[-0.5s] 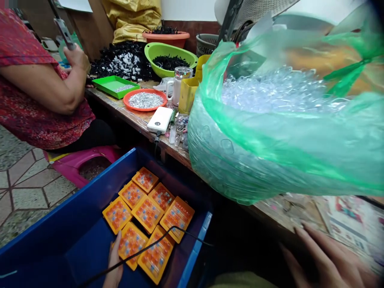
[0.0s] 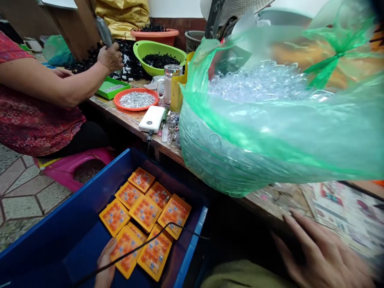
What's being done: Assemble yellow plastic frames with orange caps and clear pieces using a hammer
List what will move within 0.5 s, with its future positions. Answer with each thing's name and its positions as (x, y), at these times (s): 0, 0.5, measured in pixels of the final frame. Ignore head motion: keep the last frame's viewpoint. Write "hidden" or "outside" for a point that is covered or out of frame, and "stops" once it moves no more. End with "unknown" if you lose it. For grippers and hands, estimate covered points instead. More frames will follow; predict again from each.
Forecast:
yellow plastic frame with orange caps: (125, 250) (130, 240)

